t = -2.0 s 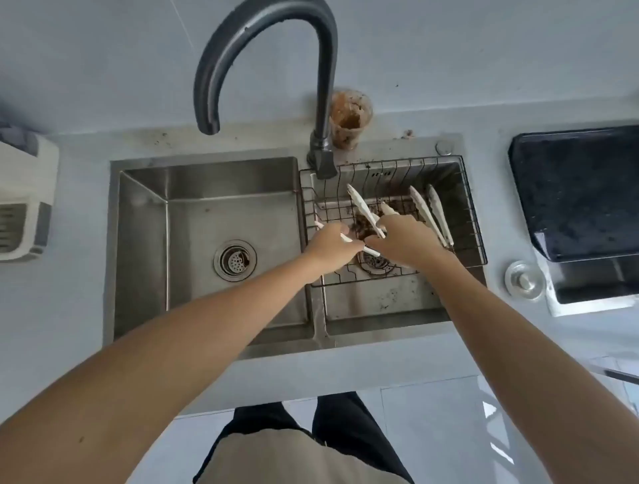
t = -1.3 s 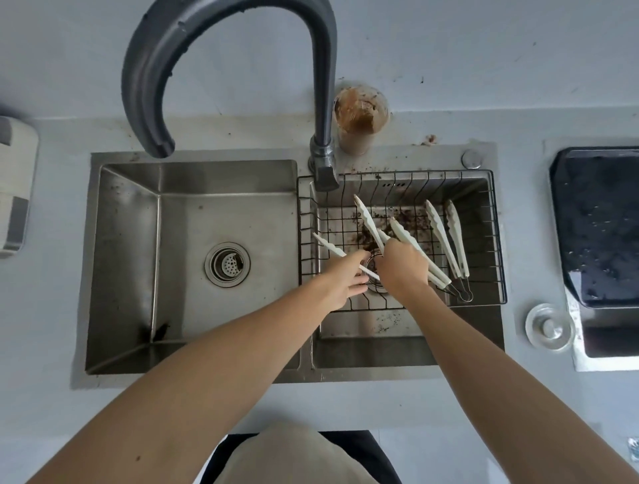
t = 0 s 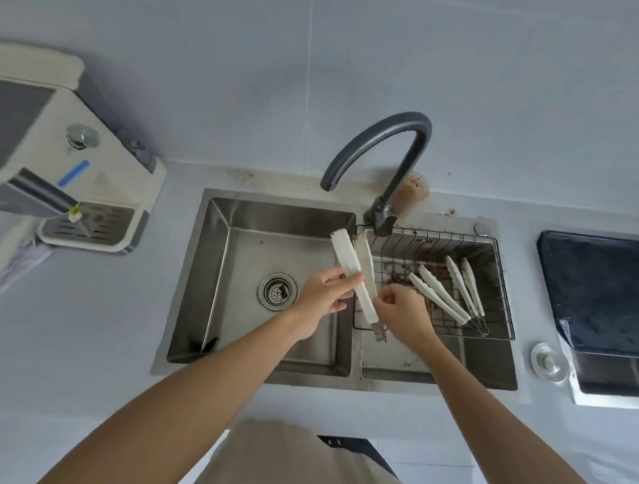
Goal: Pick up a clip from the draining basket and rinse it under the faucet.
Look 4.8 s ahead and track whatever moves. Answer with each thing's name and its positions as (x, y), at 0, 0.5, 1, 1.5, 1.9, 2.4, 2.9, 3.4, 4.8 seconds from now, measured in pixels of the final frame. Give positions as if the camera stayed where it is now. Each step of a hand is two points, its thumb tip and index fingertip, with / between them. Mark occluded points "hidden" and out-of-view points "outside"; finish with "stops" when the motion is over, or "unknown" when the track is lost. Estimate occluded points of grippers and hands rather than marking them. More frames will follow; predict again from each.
white kitchen tongs: (362, 281) (317, 265) (304, 273) (318, 264) (328, 261) (330, 259) (328, 266) (328, 264) (339, 255)
left hand: (364, 272)/(356, 272) (322, 254)/(324, 257) (308, 258)/(304, 257) (324, 248)/(319, 249) (334, 245)/(332, 252) (336, 245)/(335, 248) (334, 251)/(330, 254) (334, 250)/(331, 253) (299, 230)/(304, 233)
right hand: (377, 303)/(377, 310) (330, 287)/(327, 295) (343, 275)/(339, 280) (379, 229)/(383, 234) (395, 223)/(390, 227) (399, 234)/(395, 239) (392, 225)/(395, 235) (380, 224)/(388, 230) (344, 272)/(343, 282)

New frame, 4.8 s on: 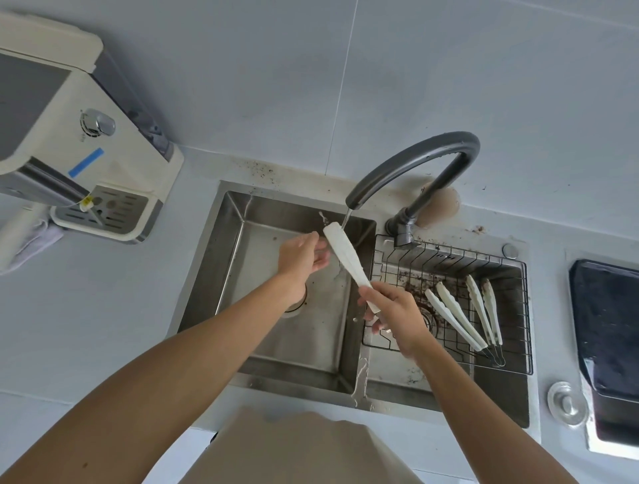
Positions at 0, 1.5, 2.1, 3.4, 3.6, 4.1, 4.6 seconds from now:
white kitchen tongs: (356, 271) (371, 279) (365, 277) (367, 281) (372, 281) (373, 263) (359, 246)
left hand: (316, 238)/(321, 240) (339, 240)/(343, 246) (326, 225)/(332, 234) (341, 258)/(346, 255) (340, 248)/(345, 255) (337, 247)/(338, 251) (317, 219)/(317, 219)
right hand: (361, 290)/(357, 301) (383, 292)/(368, 303) (382, 285)/(361, 298) (377, 282)/(356, 300) (385, 278)/(358, 304) (377, 246)/(365, 277) (372, 239)/(358, 269)

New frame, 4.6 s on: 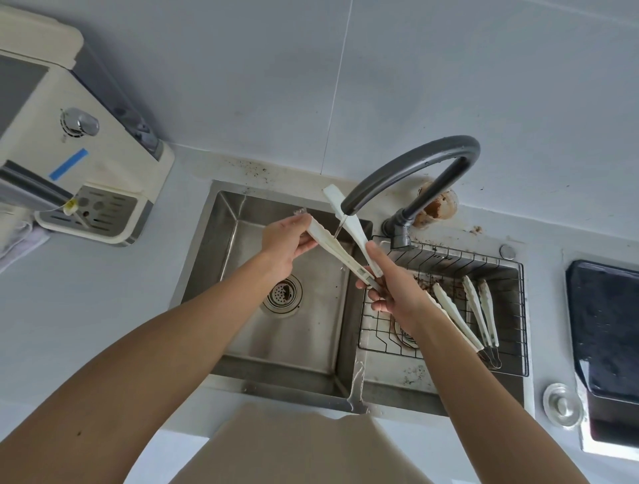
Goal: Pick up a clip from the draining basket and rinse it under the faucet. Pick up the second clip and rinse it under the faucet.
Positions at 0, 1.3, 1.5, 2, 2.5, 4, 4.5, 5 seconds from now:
white kitchen tongs: (354, 250) (369, 268) (365, 267) (352, 263) (349, 267) (384, 318) (424, 316) (403, 308)
left hand: (312, 221)/(312, 221) (336, 233)/(341, 235) (329, 237)/(339, 245) (318, 228)/(324, 235) (331, 225)/(335, 222) (366, 296)/(364, 300) (420, 323)/(411, 302) (413, 323)/(392, 305)
right hand: (368, 243)/(354, 273) (377, 288)/(383, 287) (369, 291)/(385, 289) (378, 297)/(376, 282) (364, 284)/(358, 301) (403, 343)/(400, 339) (441, 342)/(434, 339) (443, 323)/(442, 337)

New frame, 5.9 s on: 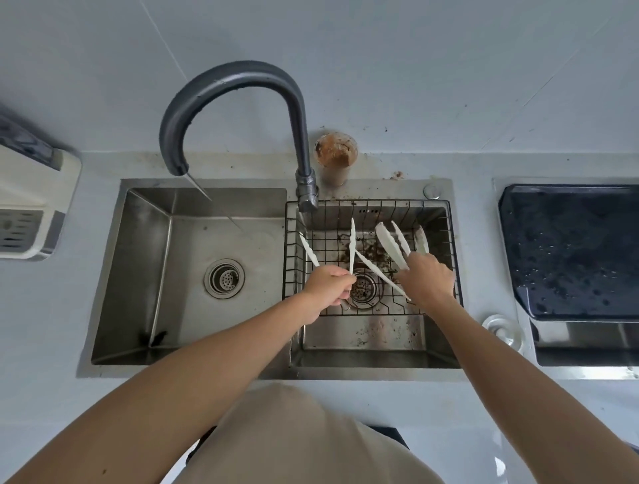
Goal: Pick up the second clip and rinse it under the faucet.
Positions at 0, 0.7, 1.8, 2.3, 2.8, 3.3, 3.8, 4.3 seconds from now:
white kitchen tongs: (404, 257) (357, 262) (252, 246) (263, 251) (265, 250) (267, 246) stops
left hand: (351, 279)/(354, 281) (332, 264)/(334, 266) (233, 238)/(244, 233) (236, 229)/(242, 223) (230, 219)/(236, 227) (229, 221)/(234, 229) (227, 214)/(234, 226) (237, 221)/(243, 223)
right hand: (408, 271)/(411, 272) (371, 265)/(363, 266) (242, 238)/(237, 273) (255, 252)/(257, 278) (262, 246)/(264, 274) (261, 240)/(264, 275) (257, 236)/(261, 270) (262, 240)/(265, 274)

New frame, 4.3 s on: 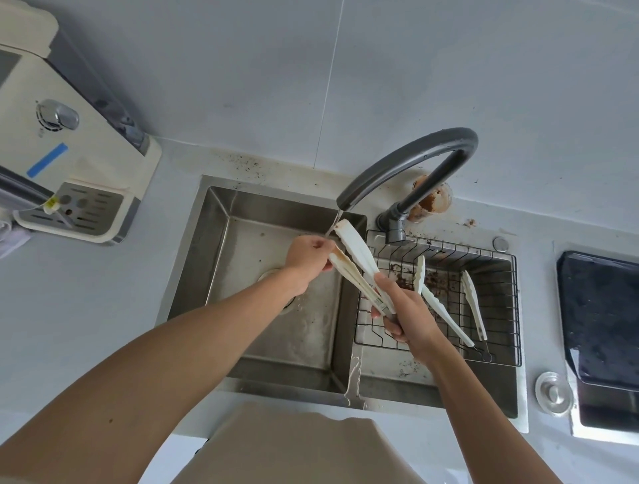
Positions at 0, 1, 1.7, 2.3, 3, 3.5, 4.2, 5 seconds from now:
white kitchen tongs: (366, 276) (369, 272) (372, 273) (366, 277) (348, 273) (347, 271) (359, 282) (361, 273)
left hand: (330, 244)/(335, 247) (327, 239)/(337, 247) (329, 245)/(339, 243) (329, 230)/(338, 240) (328, 222)/(330, 233) (324, 224)/(323, 224) (334, 258)/(342, 252) (331, 245)/(341, 240)
right hand: (379, 276)/(372, 308) (382, 270)/(371, 303) (386, 270)/(377, 302) (380, 277)/(367, 304) (358, 271)/(349, 294) (350, 283)/(343, 287) (372, 285)/(349, 299) (374, 275)/(350, 292)

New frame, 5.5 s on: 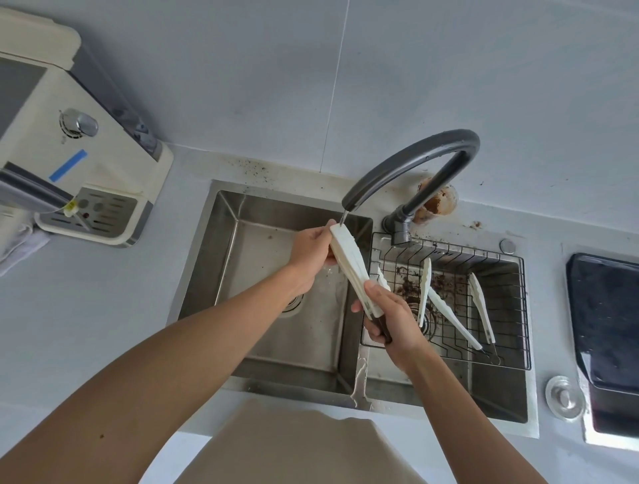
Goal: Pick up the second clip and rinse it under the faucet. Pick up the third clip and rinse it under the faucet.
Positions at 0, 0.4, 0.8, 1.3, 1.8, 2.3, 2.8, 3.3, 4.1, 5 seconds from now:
white kitchen tongs: (357, 277) (344, 262) (339, 251) (364, 257) (360, 254) (351, 252) (359, 266) (382, 272) (423, 311) (372, 293)
left hand: (331, 224)/(344, 235) (338, 230)/(337, 230) (330, 210)/(331, 211) (348, 230)/(347, 224) (327, 228)/(333, 223) (334, 213)/(335, 205) (330, 221)/(339, 236) (333, 237)/(333, 235) (402, 290)/(396, 271) (336, 272)/(338, 268)
right hand: (366, 285)/(354, 299) (350, 267)/(340, 274) (342, 254)/(335, 261) (363, 273)/(370, 268) (364, 270)/(378, 260) (359, 268)/(355, 284) (357, 290)/(365, 288) (372, 301)/(398, 276) (405, 340)/(424, 332) (376, 322)/(387, 316)

